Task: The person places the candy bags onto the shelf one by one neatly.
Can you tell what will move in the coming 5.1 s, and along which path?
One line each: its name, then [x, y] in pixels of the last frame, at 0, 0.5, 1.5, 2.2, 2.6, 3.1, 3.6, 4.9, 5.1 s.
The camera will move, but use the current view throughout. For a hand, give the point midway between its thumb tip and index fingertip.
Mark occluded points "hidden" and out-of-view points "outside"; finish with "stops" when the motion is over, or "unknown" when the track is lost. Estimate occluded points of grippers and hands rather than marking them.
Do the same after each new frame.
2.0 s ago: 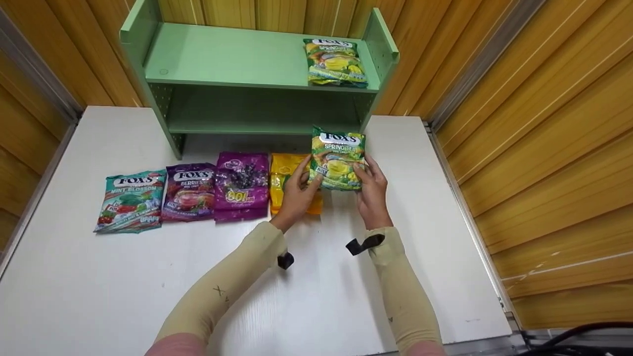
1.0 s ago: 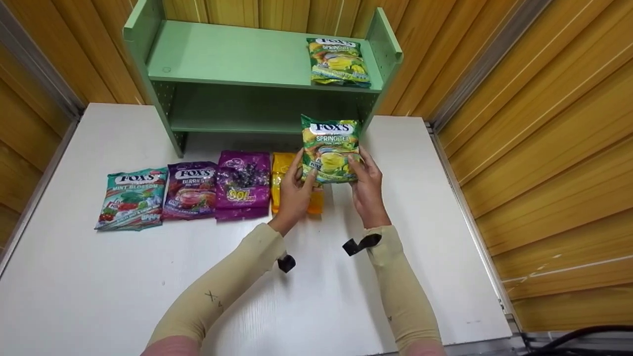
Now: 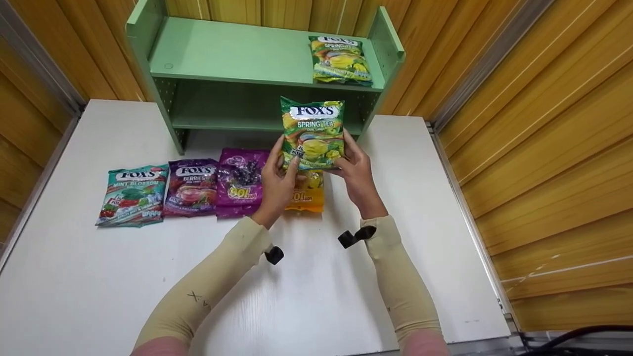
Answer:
green Fox's Spring Tea candy bag: [314, 134] [304, 123] [280, 91] [278, 81] [277, 80] [276, 78] [274, 75] [271, 60] [270, 58]
left hand: [294, 148] [284, 139] [262, 111] [259, 93] [253, 95] [250, 94] [254, 91] [256, 81] [255, 81]
right hand: [344, 145] [338, 134] [324, 125] [317, 116] [314, 112] [312, 106] [309, 102] [303, 85] [302, 83]

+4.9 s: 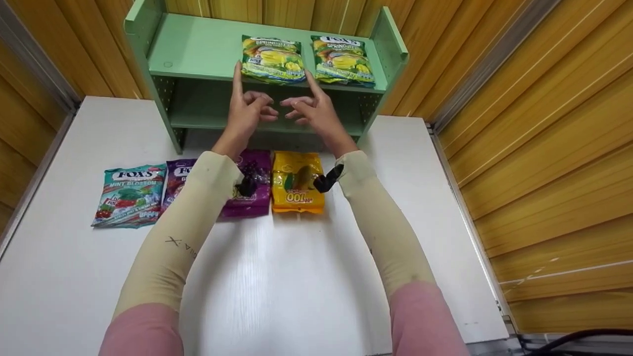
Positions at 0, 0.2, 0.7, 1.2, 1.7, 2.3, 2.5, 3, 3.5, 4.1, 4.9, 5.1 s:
magenta Lot 100 gummy bag: [249, 183] [249, 183] [249, 183] [249, 183] [249, 183] [249, 183] [249, 183] [249, 183] [249, 183] [236, 181] [240, 179] [240, 179]
left hand: [258, 81] [257, 81] [254, 80] [250, 82] [256, 109] [218, 131] [207, 138] [187, 151] [182, 170] [195, 189] [203, 196] [204, 196]
right hand: [305, 86] [304, 84] [302, 84] [304, 82] [281, 109] [256, 132] [246, 136] [217, 154] [206, 180] [209, 195] unknown

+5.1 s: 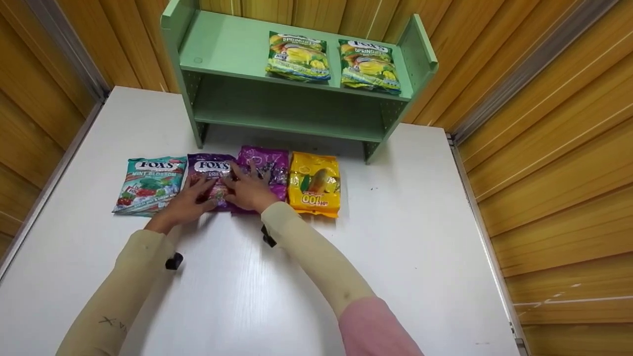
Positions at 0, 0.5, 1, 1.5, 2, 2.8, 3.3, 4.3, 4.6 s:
dark purple Fox's Berries candy bag: [212, 182] [222, 183] [230, 184] [242, 185] stops
magenta Lot 100 gummy bag: [263, 178] hidden hidden hidden [291, 183] stops

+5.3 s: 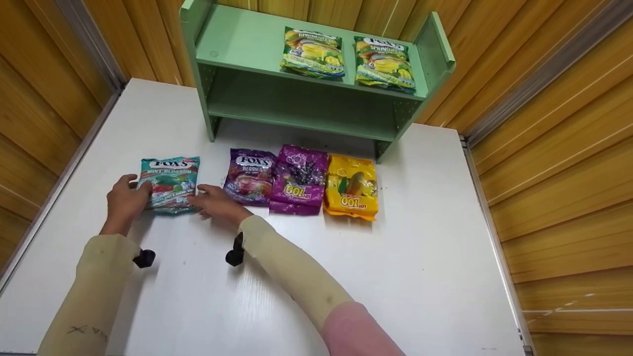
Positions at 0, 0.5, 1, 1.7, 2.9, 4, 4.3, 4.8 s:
teal Fox's Mint Blossom candy bag: [168, 185] [173, 186] [175, 184] [177, 179] [191, 166] [204, 153] [207, 150] [210, 144]
left hand: [145, 179] [152, 181] [158, 178] [162, 172] [175, 162] [187, 159] [191, 157] [194, 153]
right hand: [196, 195] [194, 195] [196, 192] [202, 188] [214, 173] [232, 163] [236, 160] [239, 158]

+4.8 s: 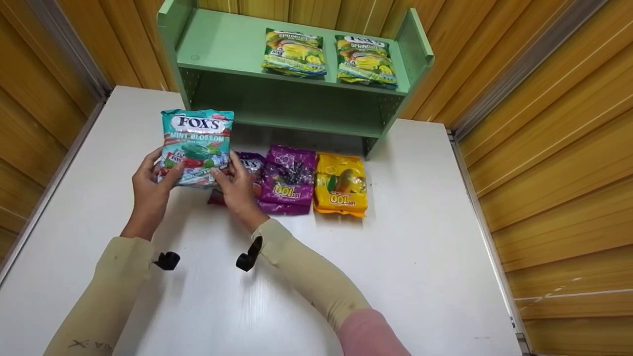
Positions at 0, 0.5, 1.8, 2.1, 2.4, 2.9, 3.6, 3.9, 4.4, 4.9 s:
teal Fox's Mint Blossom candy bag: [195, 147] [198, 140] [209, 109] [212, 104] [214, 100] [216, 98] [218, 94] [219, 90] [218, 86] [218, 84]
left hand: [180, 157] [183, 153] [186, 133] [189, 129] [191, 124] [195, 119] [198, 115] [198, 112] [195, 106] [196, 102]
right hand: [225, 160] [229, 153] [240, 123] [243, 119] [245, 114] [248, 110] [251, 101] stops

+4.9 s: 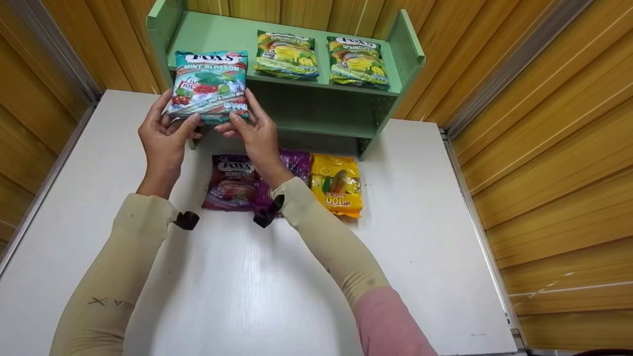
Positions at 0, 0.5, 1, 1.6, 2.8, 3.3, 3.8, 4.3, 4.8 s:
teal Fox's Mint Blossom candy bag: [210, 87] [210, 82] [212, 73] [211, 69] [212, 62] [212, 58] [212, 54] stops
left hand: [188, 106] [188, 99] [193, 91] [193, 88] [194, 79] [194, 75] [194, 71] stops
right hand: [247, 103] [246, 99] [248, 93] [248, 88] [245, 85] [241, 84] [241, 82] stops

